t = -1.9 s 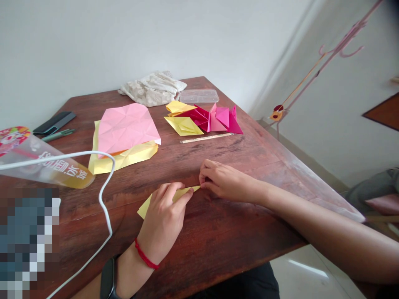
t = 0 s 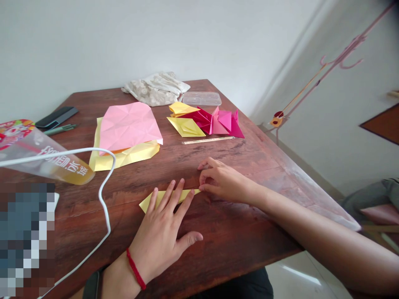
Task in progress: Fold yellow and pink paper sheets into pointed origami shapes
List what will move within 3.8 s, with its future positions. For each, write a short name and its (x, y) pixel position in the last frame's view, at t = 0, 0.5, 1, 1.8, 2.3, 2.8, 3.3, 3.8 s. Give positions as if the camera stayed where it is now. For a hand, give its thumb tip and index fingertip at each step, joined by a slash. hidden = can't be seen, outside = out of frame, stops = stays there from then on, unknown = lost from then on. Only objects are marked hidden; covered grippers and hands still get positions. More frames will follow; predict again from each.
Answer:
yellow paper airplane: (167, 199) (164, 202) (164, 201) (170, 201) (167, 203) (167, 204) (162, 209) (176, 192)
left hand: (200, 233)/(195, 193) (210, 218)/(200, 190) (209, 231)/(200, 190) (175, 246)/(164, 215) (236, 227)/(208, 189) (190, 241)/(173, 209) (169, 252)/(153, 221) (167, 208)/(166, 190)
right hand: (201, 187)/(203, 190) (201, 187)/(203, 189) (201, 187)/(203, 190) (201, 188)/(204, 190) (203, 184)/(201, 186) (202, 189)/(206, 193) (203, 196)/(186, 206) (189, 202)/(186, 183)

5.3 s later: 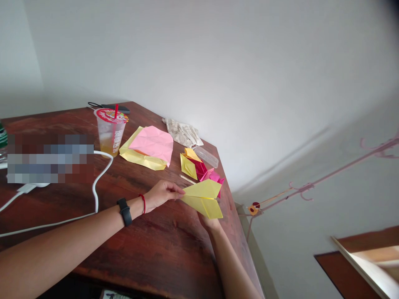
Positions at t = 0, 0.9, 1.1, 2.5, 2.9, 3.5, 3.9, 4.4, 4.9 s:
yellow paper airplane: (204, 199) (206, 192) (205, 192) (186, 145) (202, 177) (210, 189) (211, 191) (206, 187) (206, 187)
left hand: (186, 197)/(183, 196) (180, 188)/(181, 183) (180, 186)/(182, 183) (163, 161)/(162, 164) (172, 179)/(167, 178) (178, 188)/(180, 186) (179, 190)/(182, 189) (160, 161)/(163, 159) (154, 155)/(150, 150)
right hand: (197, 204)/(198, 190) (211, 189)/(206, 182) (211, 190)/(204, 183) (186, 198)/(182, 194) (185, 199)/(181, 196) (185, 199)/(180, 195) (184, 199)/(180, 196) (183, 201)/(179, 198) (178, 203)/(180, 185)

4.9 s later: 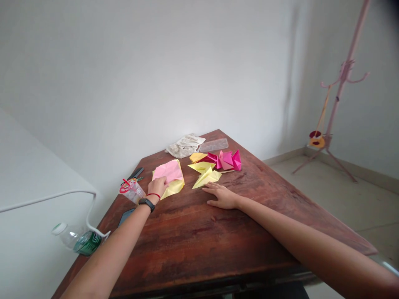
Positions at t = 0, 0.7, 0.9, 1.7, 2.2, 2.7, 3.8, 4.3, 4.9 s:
creased pink paper sheet: (168, 172) (160, 164) (178, 188) (209, 196) (218, 220) (225, 224) (225, 236) (228, 242) (229, 234)
left hand: (170, 186)/(166, 184) (141, 163)/(139, 172) (140, 183)/(142, 191) (209, 212)/(208, 196) (189, 195)/(189, 187) (197, 204)/(203, 204) (199, 201)/(203, 207) (200, 203)/(204, 206) (212, 215)/(211, 198)
right hand: (208, 204)/(202, 190) (206, 190)/(204, 189) (211, 185)/(203, 183) (207, 191)/(202, 190) (202, 195)/(204, 197) (203, 193)/(208, 194) (200, 199)/(204, 202) (200, 199)/(204, 203) (209, 195)/(207, 197)

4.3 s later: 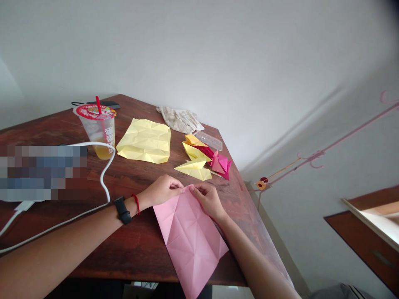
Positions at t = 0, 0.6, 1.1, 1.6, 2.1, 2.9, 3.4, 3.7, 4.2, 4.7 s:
creased pink paper sheet: (189, 238) (191, 229) (190, 225) (191, 223) (191, 218) (199, 199) (187, 202) (178, 205) (177, 213) (178, 211)
left hand: (187, 191)/(186, 195) (191, 209)/(200, 193) (192, 242)/(205, 217) (202, 260)/(213, 239) (199, 260)/(219, 242) (183, 175)/(179, 164) (180, 178)/(182, 185) (175, 176)/(165, 188) (176, 183)/(175, 180) (175, 181)/(175, 178)
right hand: (190, 188)/(188, 192) (195, 186)/(190, 186) (194, 183)/(191, 187) (195, 183)/(192, 186) (195, 182)/(192, 185) (221, 172)/(215, 173) (212, 173)/(207, 175) (204, 179)/(201, 180) (200, 191)/(199, 190) (205, 192)/(202, 191)

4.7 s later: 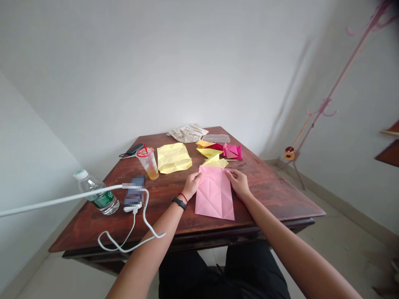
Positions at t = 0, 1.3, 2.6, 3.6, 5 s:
creased pink paper sheet: (214, 192) (213, 183) (211, 181) (215, 184) (218, 182)
left hand: (204, 174)/(203, 173) (209, 180)/(203, 173) (206, 179)/(206, 177) (207, 176)/(211, 179) (206, 176)/(199, 185)
right hand: (226, 171)/(225, 173) (225, 176)/(224, 178) (224, 178)/(223, 179) (227, 176)/(225, 179) (229, 175)/(230, 180)

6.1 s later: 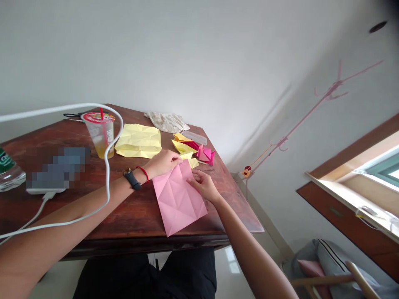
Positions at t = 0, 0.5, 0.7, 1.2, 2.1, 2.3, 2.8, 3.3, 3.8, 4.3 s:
creased pink paper sheet: (179, 196) (177, 208) (179, 209) (180, 211) (181, 212) (181, 212) (182, 212) (182, 210) (181, 206) (180, 203)
left hand: (183, 162)/(182, 165) (183, 172)/(180, 177) (182, 174)/(181, 177) (183, 176)/(180, 179) (183, 178)/(180, 181) (184, 178)/(180, 181) (184, 179)/(180, 181) (182, 179)/(183, 173) (185, 194)/(186, 185) (179, 214)/(183, 205)
right hand: (188, 180)/(185, 172) (183, 173)/(181, 176) (183, 174)/(181, 177) (184, 175)/(182, 179) (183, 175)/(182, 179) (183, 175)/(182, 179) (183, 176)/(182, 180) (184, 176)/(183, 179) stops

